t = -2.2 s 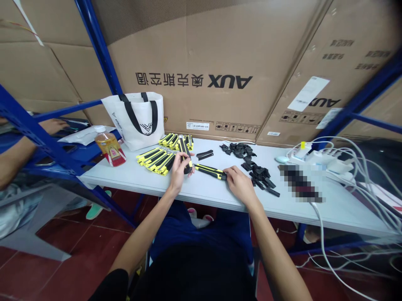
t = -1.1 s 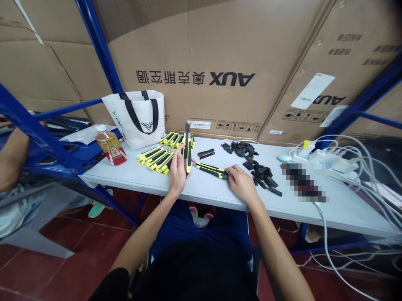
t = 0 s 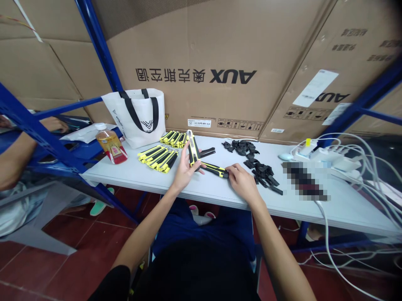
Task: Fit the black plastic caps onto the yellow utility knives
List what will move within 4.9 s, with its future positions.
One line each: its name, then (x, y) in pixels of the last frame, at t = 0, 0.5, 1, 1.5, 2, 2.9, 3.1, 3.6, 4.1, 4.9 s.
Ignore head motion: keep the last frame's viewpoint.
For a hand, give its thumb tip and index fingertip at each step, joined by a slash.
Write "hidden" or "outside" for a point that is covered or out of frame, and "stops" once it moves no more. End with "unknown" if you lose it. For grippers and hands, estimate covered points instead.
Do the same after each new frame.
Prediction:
yellow and black utility knife: (193, 149) (193, 149) (198, 151) (185, 149) (184, 155) (206, 180) (204, 180) (210, 177) (207, 181) (209, 183)
left hand: (203, 161)/(190, 141) (204, 162)/(193, 143) (198, 155)/(197, 151) (188, 151)/(186, 145) (170, 149)/(184, 166) (207, 176)/(207, 167) (203, 178)/(207, 174) (210, 178)/(207, 173) (204, 185)/(202, 164) (186, 169)/(195, 163)
right hand: (231, 173)/(225, 171) (231, 173)/(225, 171) (231, 173)/(225, 171) (230, 173)/(225, 171) (230, 173)/(225, 171) (232, 174)/(224, 170) (232, 173)/(224, 170) (226, 171)/(222, 166) (220, 188)/(215, 168) (231, 175)/(222, 169)

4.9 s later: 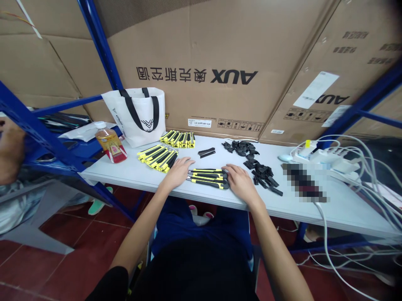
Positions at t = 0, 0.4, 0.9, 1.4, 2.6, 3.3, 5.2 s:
yellow and black utility knife: (209, 183) (209, 184) (208, 180) (208, 177) (195, 171) (193, 170) (148, 150)
yellow and black utility knife: (209, 176) (209, 177) (209, 176) (209, 173) (194, 169) (192, 166) (146, 149)
yellow and black utility knife: (209, 171) (209, 171) (209, 167) (209, 171) (192, 167) (190, 165) (145, 147)
left hand: (186, 169)/(195, 163) (186, 169)/(195, 163) (206, 188)/(207, 175) (205, 180)/(206, 170) (195, 177)/(189, 171) (190, 176)/(185, 168) (157, 146)/(152, 147)
right hand: (230, 175)/(222, 169) (230, 174)/(222, 169) (214, 183)/(212, 173) (216, 181)/(216, 172) (189, 210)/(186, 193) (192, 203)/(186, 192) (192, 199)/(186, 189)

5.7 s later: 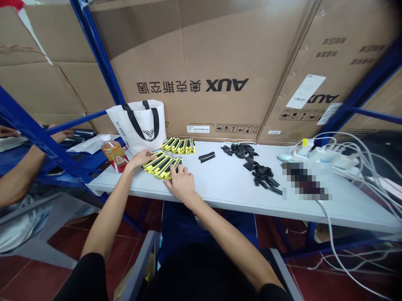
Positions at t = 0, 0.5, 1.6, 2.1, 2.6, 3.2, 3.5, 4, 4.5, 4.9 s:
yellow and black utility knife: hidden (201, 168) (212, 172) stops
yellow and black utility knife: hidden (199, 171) (211, 177) (210, 176) (214, 175) stops
yellow and black utility knife: hidden (199, 174) (211, 183) (210, 180) (214, 180) stops
right hand: (165, 180)/(172, 168) (212, 182)/(206, 173) (216, 187)/(215, 174) (218, 182)/(215, 171) (233, 178)/(227, 171) stops

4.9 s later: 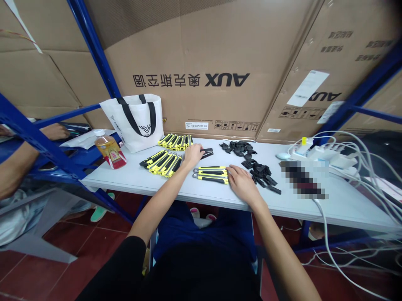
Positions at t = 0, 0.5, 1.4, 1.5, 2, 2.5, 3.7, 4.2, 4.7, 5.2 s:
long dark blade strip: (207, 150) (205, 146) (223, 156) (231, 163) (238, 164) (239, 163) (224, 164) hidden hidden hidden
left hand: (204, 151)/(203, 151) (202, 147)/(203, 148) (222, 156)/(221, 157) (228, 162)/(226, 164) (219, 171)/(216, 169) (216, 163)/(217, 160) (217, 170)/(219, 160) (218, 171)/(218, 164) (204, 150)/(203, 152) (201, 151)/(201, 149)
right hand: (230, 175)/(225, 169) (230, 175)/(225, 169) (234, 166)/(239, 155) (235, 166)/(238, 158) (244, 163)/(246, 166) (245, 163)/(246, 165) (232, 166)/(235, 162) (231, 173)/(229, 169) stops

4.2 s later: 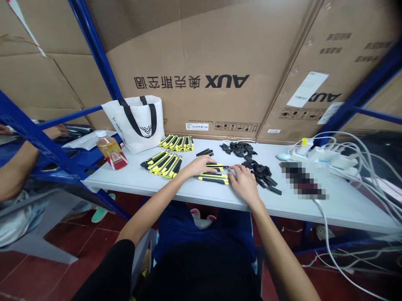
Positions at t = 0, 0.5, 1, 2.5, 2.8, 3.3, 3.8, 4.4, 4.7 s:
yellow and black utility knife: (212, 180) (212, 180) (212, 180) (209, 180) (207, 170) (206, 169) (208, 178) (212, 181) (211, 180)
long dark blade strip: hidden (206, 151) (202, 150) (234, 162) (230, 164) (229, 166) (221, 178) hidden hidden
left hand: (218, 171)/(218, 164) (204, 151)/(203, 153) (201, 152)/(201, 149) (211, 182)/(210, 173) (203, 173)/(201, 164) (202, 173)/(200, 163) (208, 181)/(211, 170) (214, 185)/(214, 175) (205, 181)/(205, 175)
right hand: (231, 173)/(229, 170) (231, 173)/(228, 169) (231, 173)/(228, 169) (245, 163)/(246, 166) (242, 165)/(244, 169) (240, 166)/(242, 171) (222, 178)/(224, 181) (237, 172)/(234, 171) (235, 175)/(231, 175)

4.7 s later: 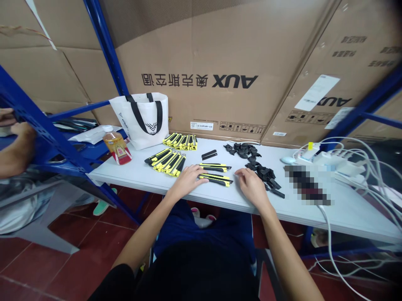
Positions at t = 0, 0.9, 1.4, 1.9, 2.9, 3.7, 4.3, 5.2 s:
yellow and black utility knife: (214, 166) (214, 166) (214, 166) (214, 166) (214, 166) (214, 165) (212, 158) (205, 166)
black plastic cap: hidden hidden hidden hidden hidden (244, 169) (238, 165) (227, 169)
left hand: (208, 180)/(208, 174) (206, 178)/(205, 166) (207, 179)/(203, 164) (206, 171)/(203, 162) (210, 155)/(206, 154) (219, 167)/(220, 165) (212, 164)/(219, 161) (206, 173)/(214, 169)
right hand: (239, 176)/(235, 175) (241, 176)/(233, 170) (240, 177)/(234, 171) (239, 177)/(234, 171) (242, 175)/(236, 167) (246, 171)/(246, 168) (239, 167)/(239, 166) (234, 170)/(232, 167)

